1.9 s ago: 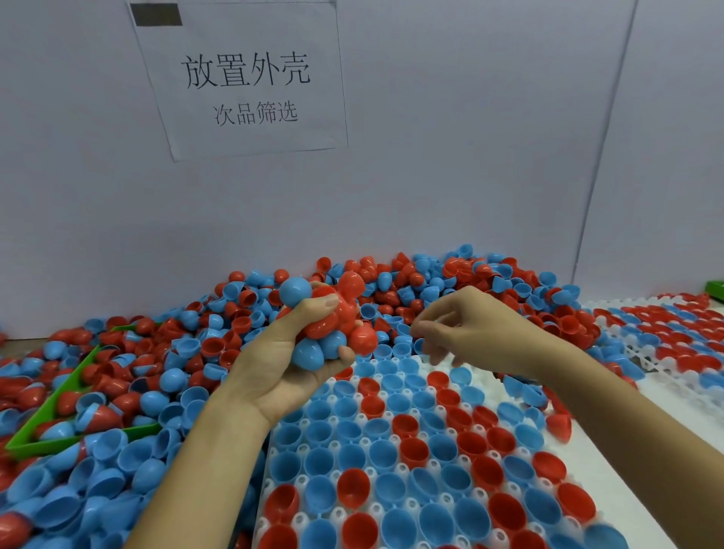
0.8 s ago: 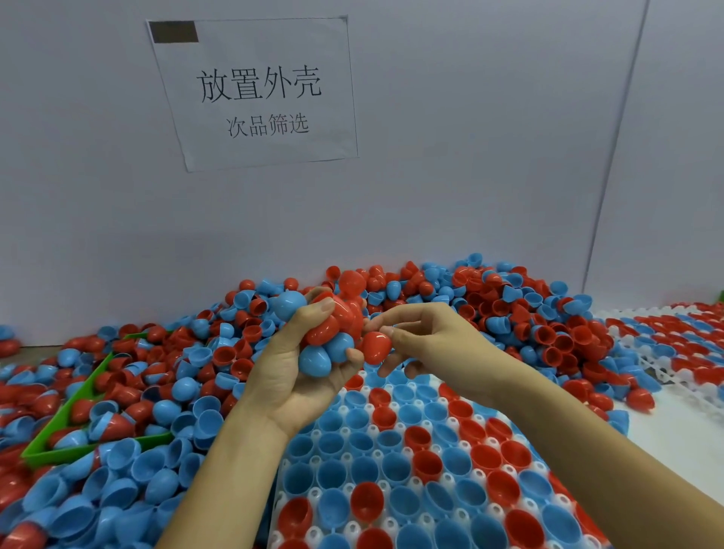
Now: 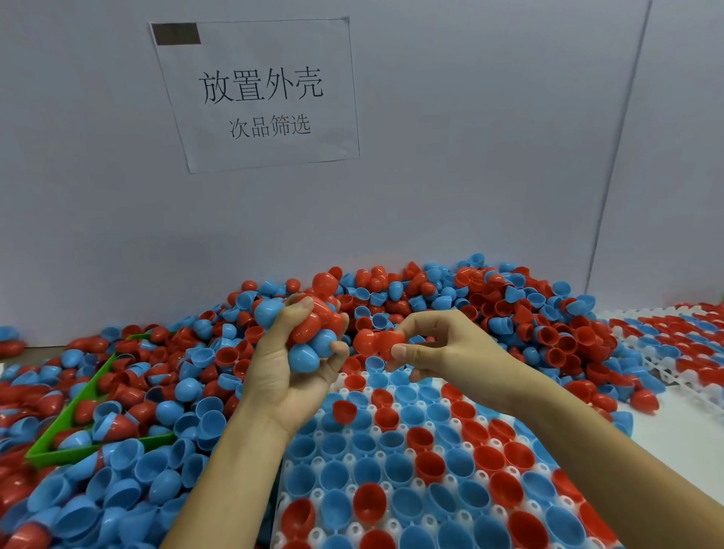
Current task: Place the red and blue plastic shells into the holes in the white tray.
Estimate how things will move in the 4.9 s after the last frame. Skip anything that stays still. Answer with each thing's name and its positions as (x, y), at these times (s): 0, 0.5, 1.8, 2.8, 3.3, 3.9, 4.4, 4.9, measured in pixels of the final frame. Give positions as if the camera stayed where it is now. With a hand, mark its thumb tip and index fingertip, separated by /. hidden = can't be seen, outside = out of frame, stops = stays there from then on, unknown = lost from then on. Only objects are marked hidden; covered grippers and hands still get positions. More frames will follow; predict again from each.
handful of red and blue shells: (308, 324) (327, 333) (332, 336) (324, 335) (307, 333) (295, 328) (277, 337) (292, 336)
red plastic shell: (390, 345) (365, 344) (392, 345) (508, 398) (510, 401) hidden hidden hidden
red plastic shell: (345, 412) (345, 412) (345, 412) (345, 412) (345, 412) (344, 422) (131, 343) (285, 294)
left hand: (319, 305)/(322, 296) (346, 317)/(341, 306) (355, 321)/(348, 307) (347, 319)/(337, 306) (333, 311)/(327, 303) (317, 304)/(313, 296) (301, 316)/(293, 302) (329, 326)/(309, 302)
right hand: (387, 346)/(387, 353) (360, 360)/(364, 334) (393, 337)/(381, 326) (501, 397)/(490, 390) (509, 382)/(487, 380) (337, 411)/(366, 415) (250, 336)/(265, 351) (321, 282)/(312, 282)

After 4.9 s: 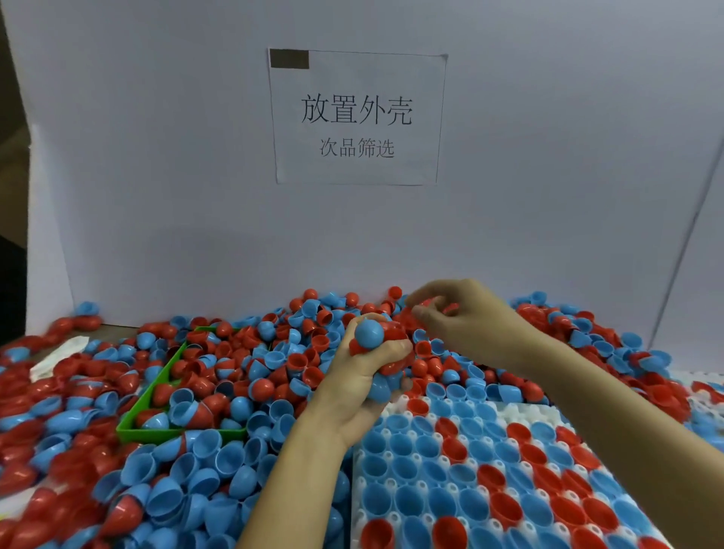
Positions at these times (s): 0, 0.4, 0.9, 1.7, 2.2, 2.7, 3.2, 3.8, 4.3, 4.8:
red plastic shell: (409, 318) (430, 307) (423, 329) (419, 345) (425, 332) (484, 346) (541, 381) (554, 398) (563, 397) (557, 411)
left hand: (422, 351)/(396, 323) (430, 361)/(412, 324) (407, 347)/(402, 335) (420, 353)/(412, 340) (422, 356)/(414, 335) (407, 352)/(396, 330) (403, 353)/(392, 329) stops
right hand: (411, 305)/(399, 303) (423, 302)/(423, 293) (426, 315)/(415, 314) (416, 350)/(403, 338) (417, 348)/(412, 319) (485, 335)/(486, 336) (543, 380)/(536, 373) (557, 401)/(550, 400) (552, 383)/(563, 373) (544, 389)/(550, 397)

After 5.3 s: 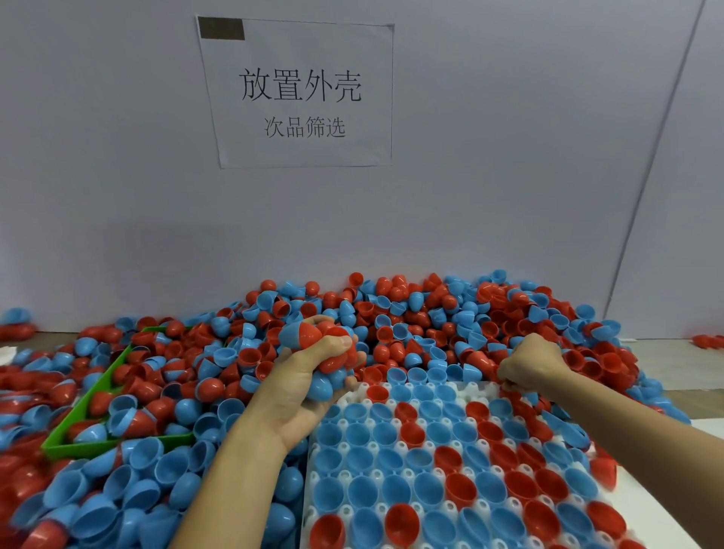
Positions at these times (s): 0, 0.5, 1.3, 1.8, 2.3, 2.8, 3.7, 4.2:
red plastic shell: hidden hidden hidden hidden hidden hidden (341, 348) (352, 329)
left hand: (351, 344)/(342, 319) (355, 345)/(346, 320) (354, 342)/(345, 317) (349, 336)/(343, 318) (343, 335)/(337, 313) (345, 335)/(341, 314) (342, 318)/(341, 314) (354, 334)/(353, 322)
right hand: (508, 374)/(510, 371) (513, 377)/(502, 387) (509, 372)/(499, 381) (433, 357)/(433, 349) (435, 348)/(431, 341) (446, 362)/(438, 353) (335, 324)/(329, 323) (359, 318)/(350, 311)

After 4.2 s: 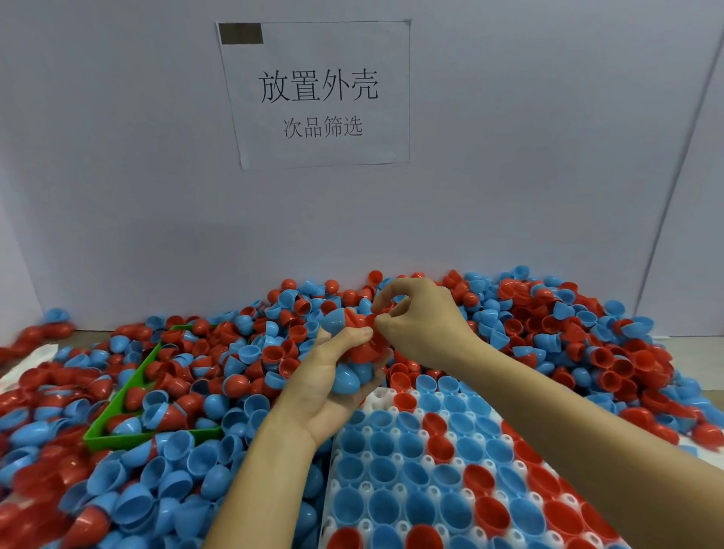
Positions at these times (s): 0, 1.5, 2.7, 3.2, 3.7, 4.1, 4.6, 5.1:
handful of red and blue shells: (353, 348) (297, 344) (304, 344) (308, 345) (309, 345) (307, 345) (308, 345) (315, 345)
red plastic shell: (373, 327) (351, 309) (510, 375) (502, 401) (502, 404) stops
red plastic shell: hidden (315, 335) (324, 341) (327, 340) (327, 341) (326, 341) (326, 342) (335, 343)
left hand: (376, 332)/(374, 319) (303, 323)/(304, 319) (311, 322)/(315, 320) (314, 323)/(317, 320) (315, 324)/(318, 320) (315, 323)/(318, 319) (314, 323)/(317, 319) (322, 324)/(324, 319)
right hand: (380, 315)/(371, 308) (358, 301)/(347, 299) (500, 360)/(507, 381) (501, 394)/(483, 385) (507, 381)/(485, 383) (498, 391)/(485, 387) (513, 362)/(487, 357) (509, 361)/(486, 358)

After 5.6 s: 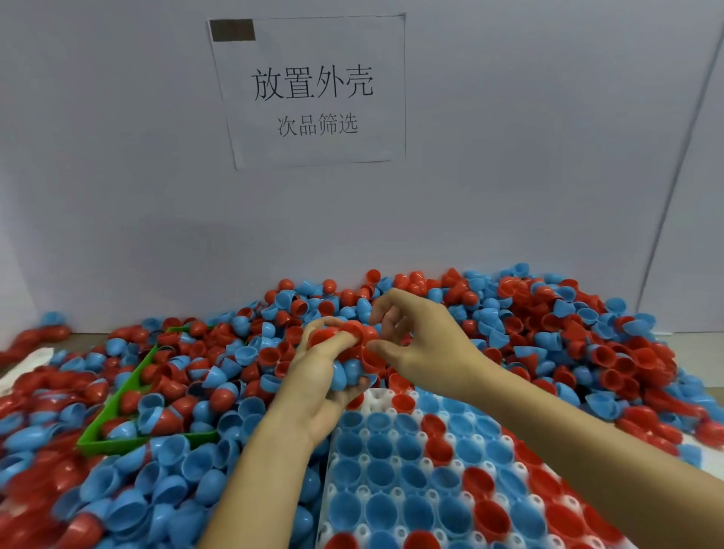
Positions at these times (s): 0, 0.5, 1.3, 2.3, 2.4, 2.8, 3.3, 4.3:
handful of red and blue shells: (345, 352) (333, 347) (343, 354) (338, 350) (340, 349) (336, 353) (359, 353) (220, 356)
red plastic shell: (372, 354) (359, 355) (377, 357) (548, 401) (540, 402) (528, 406) hidden hidden
left hand: (364, 330)/(353, 319) (343, 318)/(346, 320) (352, 333)/(352, 327) (350, 327)/(355, 328) (351, 326)/(355, 328) (350, 327)/(355, 330) (372, 325)/(381, 333) (240, 362)/(221, 342)
right hand: (369, 343)/(372, 327) (358, 363)/(358, 370) (370, 372)/(364, 331) (536, 385)/(526, 383) (531, 385)/(520, 386) (526, 390)/(515, 397) (448, 344)/(435, 344) (411, 322)/(393, 310)

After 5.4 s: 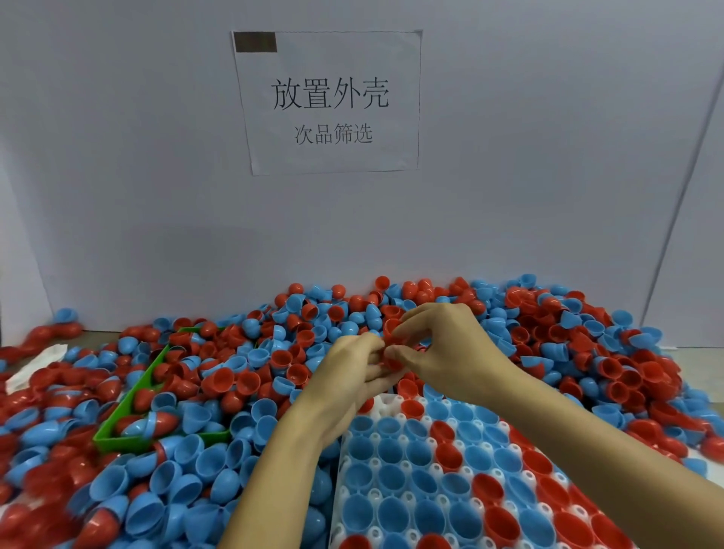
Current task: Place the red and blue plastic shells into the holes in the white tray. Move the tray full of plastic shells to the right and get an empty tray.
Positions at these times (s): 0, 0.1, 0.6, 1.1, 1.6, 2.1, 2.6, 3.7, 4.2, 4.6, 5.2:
white tray with holes: (491, 505) (491, 505) (491, 505) (491, 505) (491, 505) (491, 505) (491, 505) (491, 505) (503, 546) (506, 545) (502, 520)
red plastic shell: (393, 357) (390, 362) (395, 397) (388, 401) (388, 405) (389, 409) (398, 423) (398, 423) (400, 425) (406, 428) (401, 389)
left hand: (383, 338)/(411, 344) (380, 339)/(409, 343) (328, 335)/(345, 342) (332, 351)/(346, 348) (320, 366)/(323, 382) (341, 420)/(331, 439) (351, 436)/(336, 466) (344, 407)/(338, 439) (342, 481)/(338, 522) (375, 493)/(382, 520) (351, 501)/(380, 491)
right hand: (387, 345)/(380, 336) (386, 353)/(374, 343) (407, 382)/(404, 389) (401, 387)/(412, 395) (397, 386)/(406, 395) (394, 396)/(412, 399) (413, 402)/(418, 406) (509, 365)/(516, 386) (652, 494)/(670, 513) (673, 510)/(698, 535) (666, 510)/(655, 506)

